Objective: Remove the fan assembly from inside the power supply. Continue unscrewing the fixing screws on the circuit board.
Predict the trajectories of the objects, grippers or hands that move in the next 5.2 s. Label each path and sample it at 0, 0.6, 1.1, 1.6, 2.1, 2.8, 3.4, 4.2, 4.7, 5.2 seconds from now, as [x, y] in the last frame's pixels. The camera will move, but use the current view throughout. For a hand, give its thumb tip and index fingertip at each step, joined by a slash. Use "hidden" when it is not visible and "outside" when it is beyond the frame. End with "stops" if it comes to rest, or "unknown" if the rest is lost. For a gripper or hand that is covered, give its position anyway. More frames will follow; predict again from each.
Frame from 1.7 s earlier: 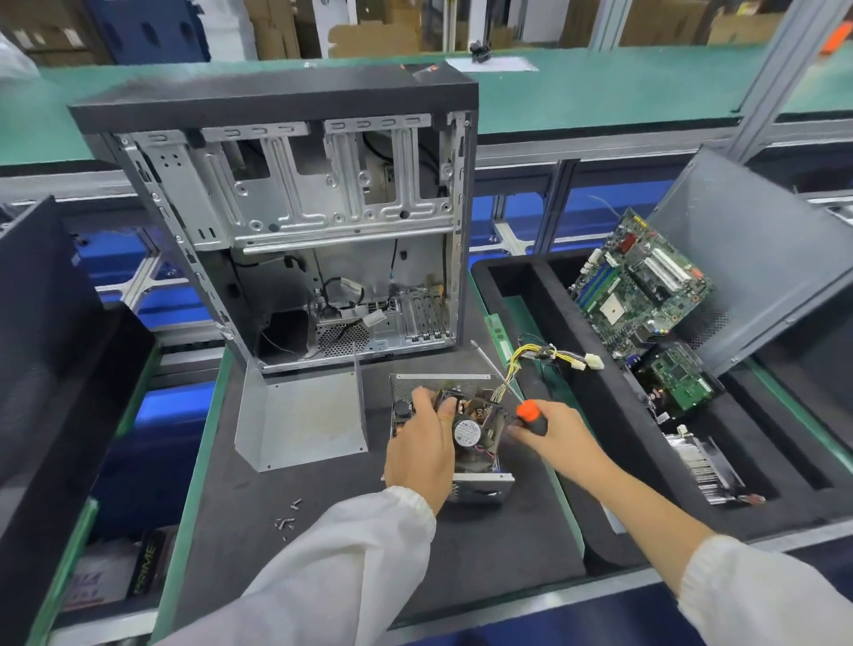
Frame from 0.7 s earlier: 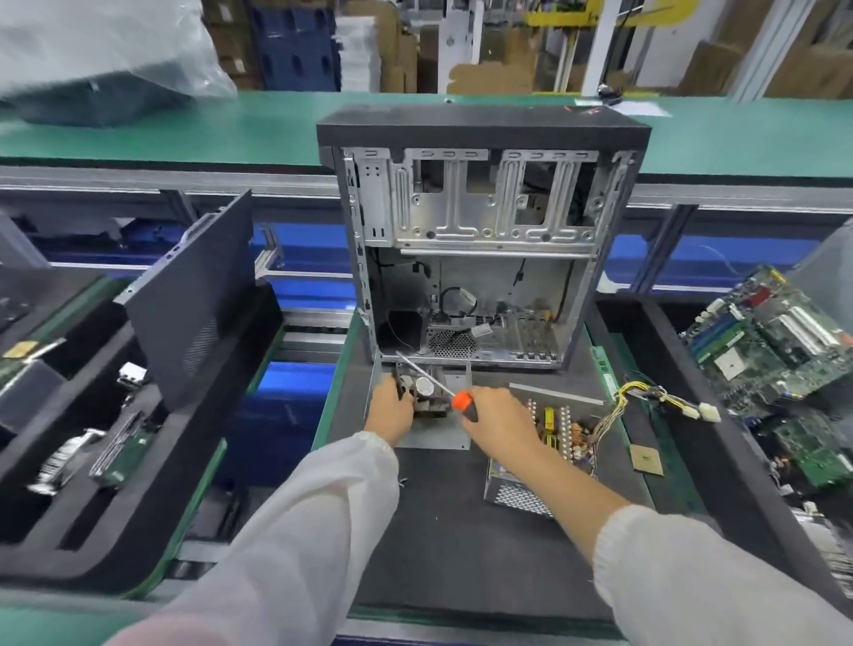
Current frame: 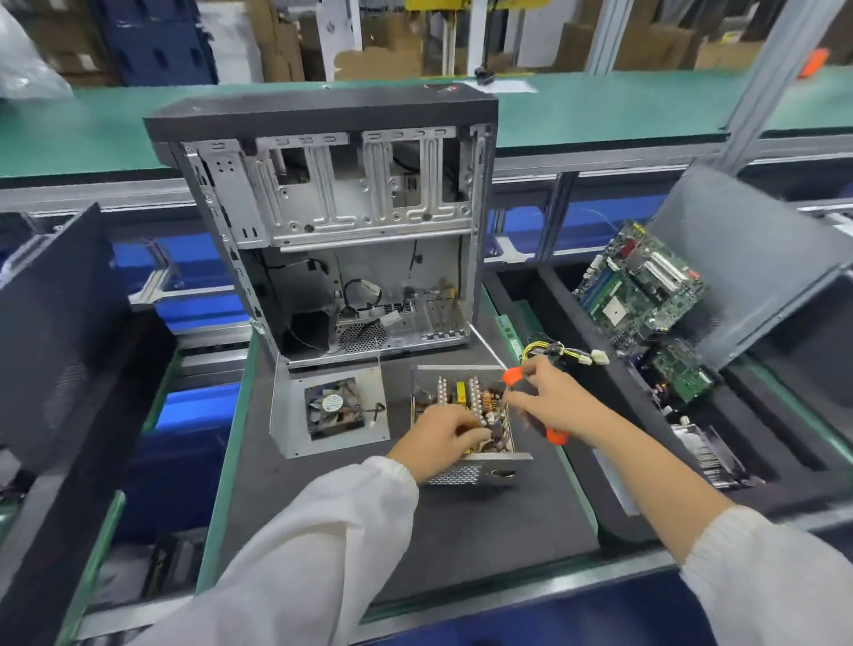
orange and black screwdriver: [513, 377] [524, 354] [488, 328] [479, 321] [446, 344] [435, 355] [436, 357] [425, 361] [422, 357] [430, 366]
open power supply unit with circuit board: [465, 422] [476, 417] [466, 422] [466, 419] [484, 417] stops
left hand: [485, 430]/[478, 440] [507, 444]/[514, 443] [411, 369]/[421, 343] [441, 365]/[427, 372] [406, 412]/[411, 389] [419, 427]/[421, 408] [419, 429]/[421, 415] [413, 380]/[413, 354] [428, 370]/[424, 358] [433, 376]/[432, 348]
right hand: [509, 395]/[518, 382] [538, 359]/[544, 347] [487, 299]/[503, 289] [471, 298]/[489, 288] [431, 326]/[446, 308] [421, 343]/[432, 322] [419, 345]/[432, 325] [409, 342]/[422, 336] [429, 346]/[403, 364] [416, 354]/[409, 343]

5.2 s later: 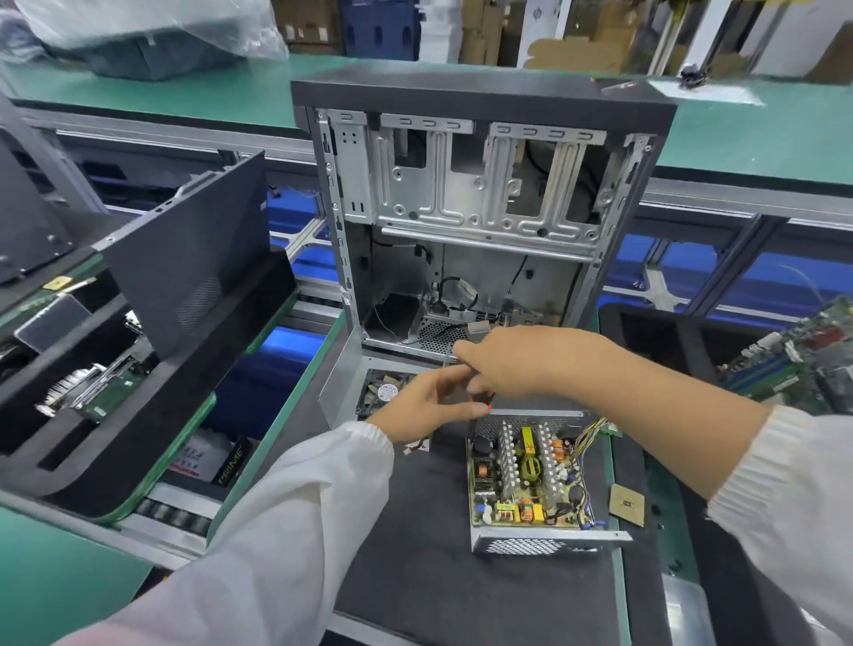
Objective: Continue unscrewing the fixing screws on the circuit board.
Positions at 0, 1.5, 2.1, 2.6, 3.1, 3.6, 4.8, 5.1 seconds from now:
left hand: [486, 411]/[497, 379] [486, 407]/[497, 390] [484, 413]/[498, 390] [488, 414]/[495, 392] [490, 420]/[497, 390] [487, 412]/[493, 397] stops
right hand: [473, 381]/[471, 366] [478, 381]/[461, 373] [485, 383]/[476, 370] [466, 364]/[486, 362] [452, 373]/[491, 365] [488, 389]/[467, 374] [458, 398]/[475, 361] [481, 385]/[472, 375]

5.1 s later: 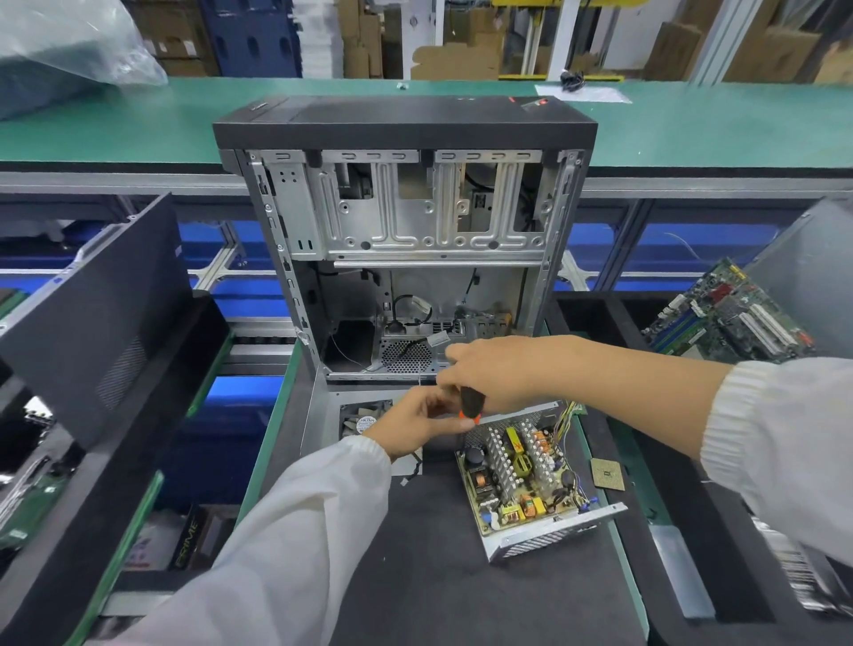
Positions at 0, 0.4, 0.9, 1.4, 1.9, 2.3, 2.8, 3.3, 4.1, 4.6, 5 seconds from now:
orange and black screwdriver: [471, 409] [473, 419] [474, 407] [485, 389] [508, 384] [525, 399] [515, 439] [522, 472] [515, 476] [511, 485] [501, 487]
left hand: [471, 425]/[479, 412] [482, 431]/[485, 407] [472, 434]/[467, 402] [398, 426]/[410, 418] [438, 472]/[453, 458] [435, 470]/[454, 448] [445, 469]/[452, 471] [468, 521]/[477, 521] [476, 524]/[475, 519] [506, 511]/[500, 520] [505, 508]/[507, 505]
right hand: [471, 402]/[459, 394] [458, 402]/[483, 393] [478, 400]/[475, 392] [488, 383]/[478, 371] [506, 377]/[504, 363] [520, 392]/[518, 379] [511, 439]/[504, 422] [515, 475]/[514, 456] [505, 486]/[503, 466] [514, 515]/[493, 493] [474, 479]/[499, 442]

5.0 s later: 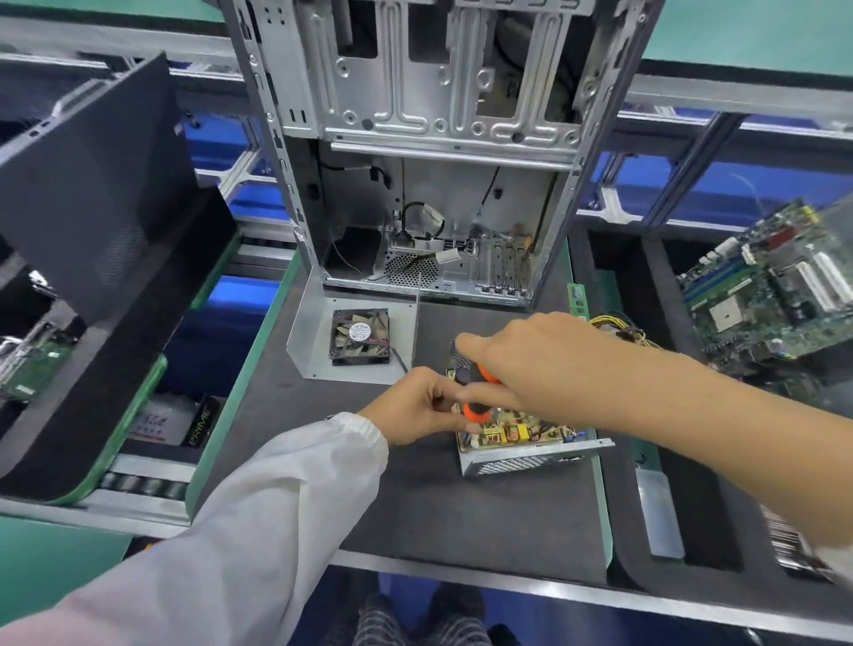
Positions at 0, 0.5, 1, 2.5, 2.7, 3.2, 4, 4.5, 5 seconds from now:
left hand: [485, 427]/[487, 424] [479, 421]/[475, 431] [480, 424]/[487, 426] [491, 420]/[482, 432] [487, 423]/[488, 435] [489, 415]/[498, 413] [482, 411]/[494, 402] [489, 416]/[499, 415] [490, 419]/[498, 412]
right hand: [450, 388]/[484, 355] [461, 418]/[480, 357] [486, 414]/[454, 396] [446, 384]/[525, 373] [458, 367]/[505, 361] [453, 362]/[522, 359] [495, 390]/[483, 380] [492, 382]/[485, 377] [481, 387]/[478, 378]

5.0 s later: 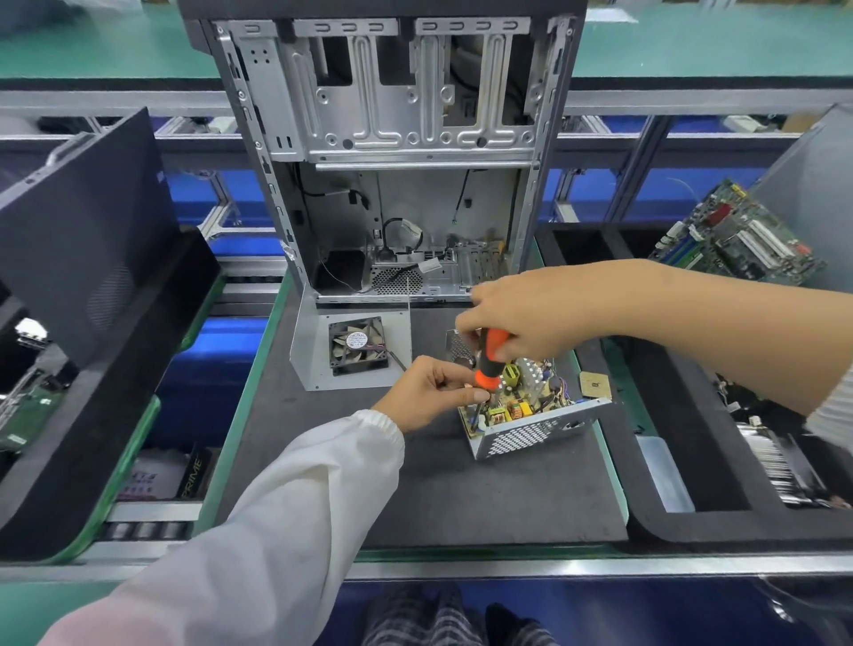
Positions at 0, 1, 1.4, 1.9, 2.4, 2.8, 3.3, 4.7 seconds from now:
orange and black screwdriver: [489, 369] [484, 341] [499, 323] [579, 289] [589, 300] [603, 316] [588, 335] [592, 363]
open power supply unit with circuit board: [524, 393] [524, 393] [524, 393] [521, 379] [513, 380] stops
left hand: [495, 392]/[501, 383] [480, 435]/[461, 431] [420, 394]/[437, 401] [552, 426]/[532, 424] [530, 395]/[504, 413] [546, 353]/[533, 361] [539, 355]/[534, 355] [518, 342]/[522, 340]
right hand: [483, 355]/[479, 349] [501, 321]/[472, 341] [504, 306]/[487, 304] [566, 254]/[595, 252] [595, 255]/[608, 256] [593, 284]/[608, 284] [581, 309]/[590, 301] [588, 347]/[598, 331]

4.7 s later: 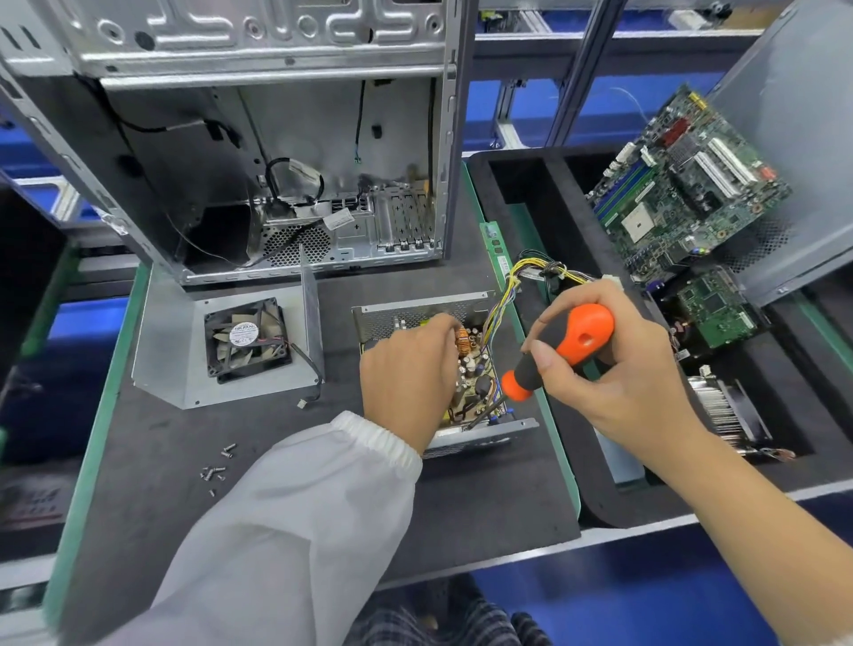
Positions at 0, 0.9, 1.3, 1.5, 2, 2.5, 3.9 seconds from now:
orange and black screwdriver: [536, 368] [530, 375] [531, 375] [528, 374] [501, 356] [494, 368] [497, 363]
left hand: [446, 323]/[453, 317] [449, 330]/[458, 319] [451, 327]/[459, 316] [451, 326]/[459, 314] [476, 397]/[491, 401] [509, 392]/[478, 377] [508, 393]/[504, 371]
right hand: [531, 346]/[543, 320] [522, 360]/[533, 332] [521, 361]/[533, 332] [517, 364]/[529, 335] [476, 358]/[485, 325] [457, 340]/[529, 315] [458, 337]/[498, 313]

